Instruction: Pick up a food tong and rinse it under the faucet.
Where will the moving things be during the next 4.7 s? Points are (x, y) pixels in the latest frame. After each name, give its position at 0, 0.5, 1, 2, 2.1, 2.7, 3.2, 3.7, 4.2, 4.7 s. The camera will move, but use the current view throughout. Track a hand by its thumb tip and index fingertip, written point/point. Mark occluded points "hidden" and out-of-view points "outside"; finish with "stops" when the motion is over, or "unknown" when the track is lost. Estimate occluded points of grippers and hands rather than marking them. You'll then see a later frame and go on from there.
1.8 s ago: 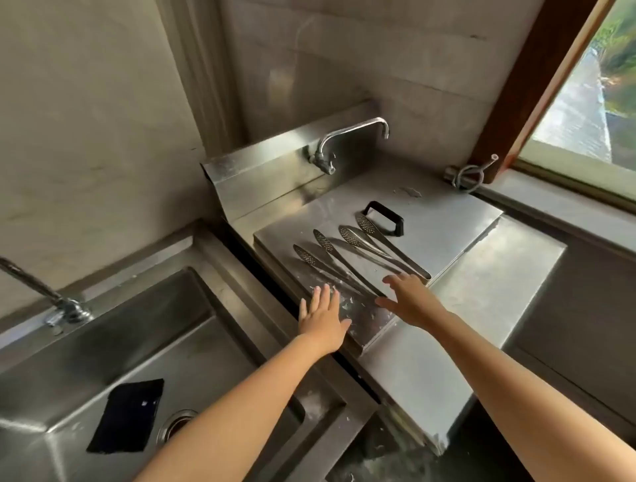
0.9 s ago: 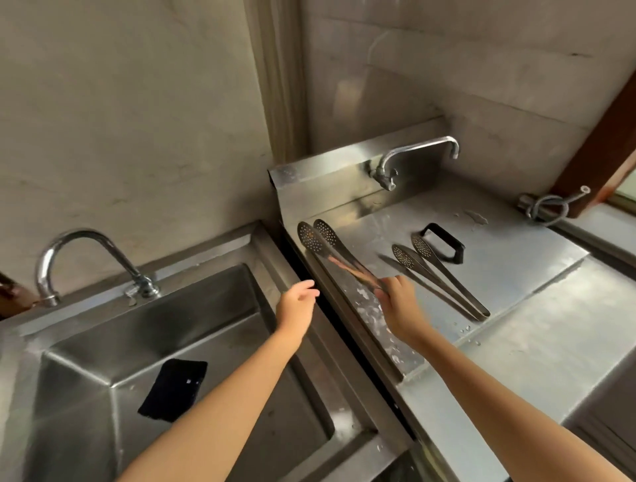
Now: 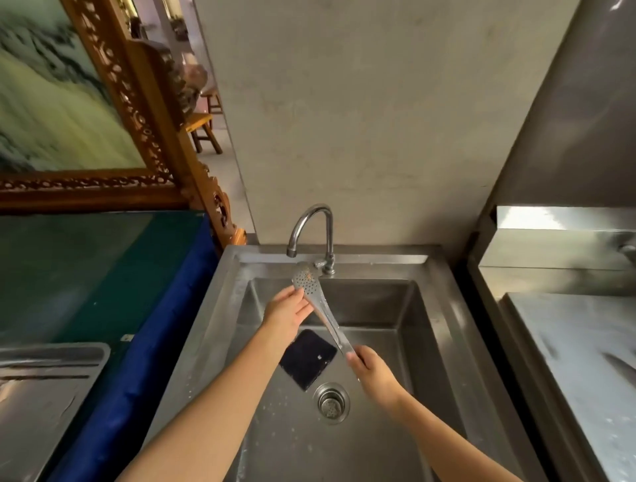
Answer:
perforated steel food tongs: (329, 318) (289, 308) (298, 313) (298, 323) (298, 323) (299, 323) (299, 326) (305, 326) (299, 313) (289, 322)
left hand: (305, 293)/(304, 287) (276, 286)/(276, 279) (287, 288)/(287, 280) (292, 299)/(293, 290) (293, 298)/(294, 289) (294, 297)/(296, 292) (287, 271)/(297, 280) (287, 270)/(297, 276) (288, 282)/(296, 293) (288, 285)/(295, 293)
right hand: (346, 352)/(350, 368) (299, 333)/(301, 345) (316, 309)/(319, 300) (312, 268)/(316, 270) (313, 267)/(316, 270) (302, 273)/(303, 267) (294, 273)/(297, 285) (292, 273)/(293, 294) (295, 272)/(286, 283) (301, 263)/(298, 273)

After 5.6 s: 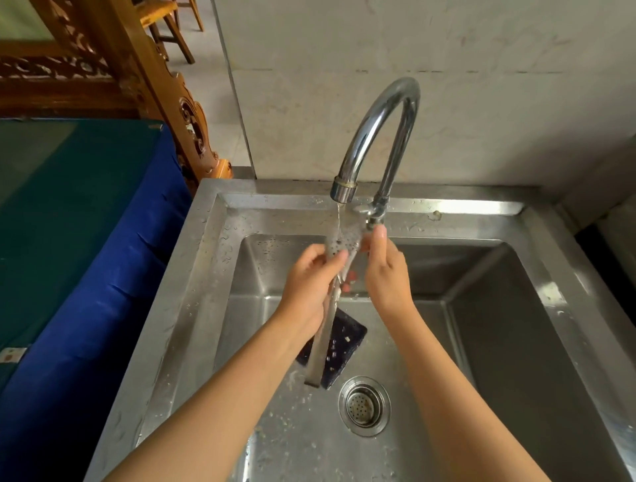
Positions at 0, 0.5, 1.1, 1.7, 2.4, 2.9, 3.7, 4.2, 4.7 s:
perforated steel food tongs: (331, 306) (347, 290) (355, 298) (350, 305) (340, 312) (352, 302) (365, 302) (361, 300) (369, 275)
left hand: (348, 253)/(350, 251) (342, 202)/(353, 202) (358, 243)/(365, 232) (345, 227)/(354, 240) (290, 228)/(309, 255) (298, 230)/(303, 214) (347, 245)/(343, 244) (328, 221)/(331, 220) (374, 247)/(374, 250)
right hand: (379, 225)/(349, 256) (340, 314)/(330, 341) (353, 313)/(343, 350) (348, 323)/(342, 357) (350, 327)/(341, 317) (355, 303)/(353, 324) (367, 305)/(371, 322) (360, 302)/(365, 318) (367, 277)/(371, 296)

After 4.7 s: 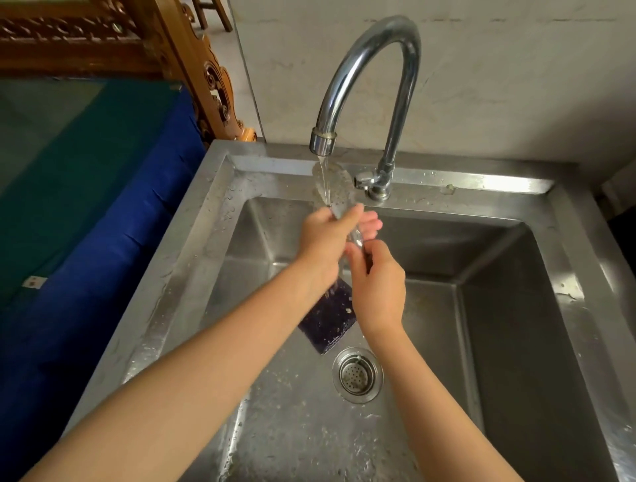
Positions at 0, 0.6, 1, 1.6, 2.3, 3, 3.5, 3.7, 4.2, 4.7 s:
perforated steel food tongs: (356, 238) (343, 235) (331, 225) (342, 219) (338, 245) (343, 254) (336, 255) (340, 255) (337, 252) (344, 236)
left hand: (362, 210)/(365, 214) (306, 148)/(323, 157) (324, 175)/(316, 163) (325, 144)/(340, 153) (323, 157)/(352, 191) (346, 185)/(347, 173) (323, 156)/(349, 190) (341, 178)/(350, 170) (331, 160)/(347, 175) (334, 155)/(341, 166)
right hand: (352, 240)/(356, 260) (340, 259)/(343, 272) (335, 241)/(325, 252) (344, 240)/(344, 265) (336, 265)/(332, 295) (339, 275)/(337, 321) (326, 278)/(324, 322) (339, 274)/(329, 313) (333, 275)/(332, 312) (337, 254)/(326, 281)

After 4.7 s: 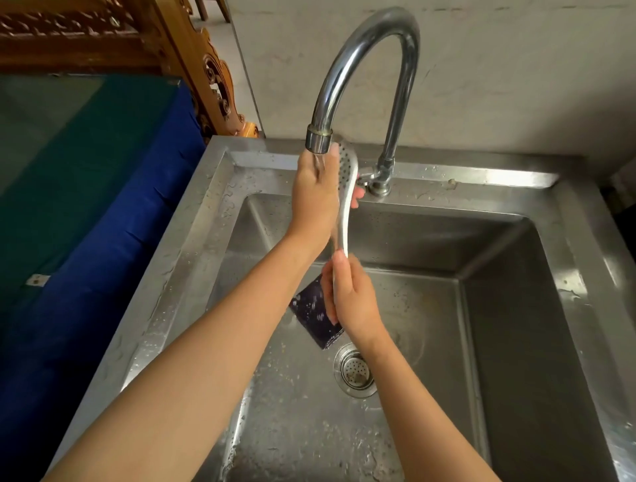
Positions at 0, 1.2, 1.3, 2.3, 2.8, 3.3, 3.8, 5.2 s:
perforated steel food tongs: (342, 233) (336, 221) (329, 220) (358, 259) (336, 240) (331, 204) (344, 247) (431, 417)
left hand: (332, 151)/(339, 162) (332, 201)/(343, 206) (338, 202)/(342, 202) (349, 165)/(353, 152) (333, 182)/(340, 173) (331, 169)/(339, 171) (362, 215)/(357, 215) (453, 413)/(424, 383)
right hand: (336, 251)/(325, 278) (346, 226)/(327, 261) (340, 229)/(327, 268) (348, 281)/(350, 305) (331, 259)/(335, 294) (325, 219)/(323, 246) (375, 301)/(362, 315) outside

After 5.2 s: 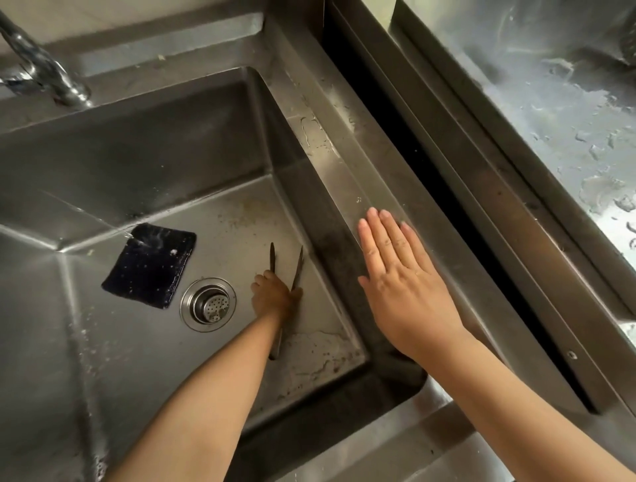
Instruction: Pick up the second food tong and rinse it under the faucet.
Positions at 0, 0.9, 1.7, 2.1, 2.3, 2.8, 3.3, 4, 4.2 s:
perforated steel food tongs: (282, 301) (268, 316) stops
perforated steel food tongs: hidden outside outside outside outside outside outside (0, 243) (10, 245)
left hand: (300, 287)/(270, 278) (509, 56)/(459, 49) (630, 188)/(616, 115) outside/(599, 55) outside outside outside (8, 193)/(27, 188) (17, 196)/(40, 192)
right hand: (366, 269)/(370, 223) (628, 79)/(588, 63) outside outside outside (157, 84)/(173, 114) (68, 246)/(75, 265) (61, 272)/(69, 287) (65, 272)/(74, 288)

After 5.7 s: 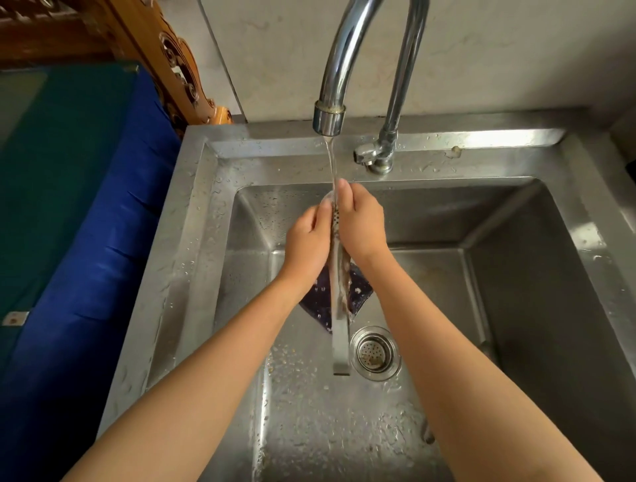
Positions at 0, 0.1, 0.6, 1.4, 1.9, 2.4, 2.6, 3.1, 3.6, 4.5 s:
perforated steel food tongs: (340, 281) (317, 282) (334, 268) (352, 275) (343, 258) (321, 279) (305, 276) (313, 259) (315, 243) (302, 281)
left hand: (327, 196)/(344, 214) (320, 186)/(339, 207) (317, 170)/(340, 190) (338, 184)/(344, 217) (336, 222)/(342, 247) (305, 243)/(323, 268) (284, 238)/(308, 257) (289, 224)/(302, 263) (282, 211)/(298, 256) (284, 239)/(308, 282)
right hand: (344, 177)/(338, 205) (332, 186)/(327, 209) (332, 182)/(339, 216) (350, 170)/(343, 202) (342, 157)/(331, 188) (346, 160)/(343, 193) (361, 181)/(346, 198) (353, 186)/(334, 181) (361, 173)/(345, 160) (339, 221)/(324, 212)

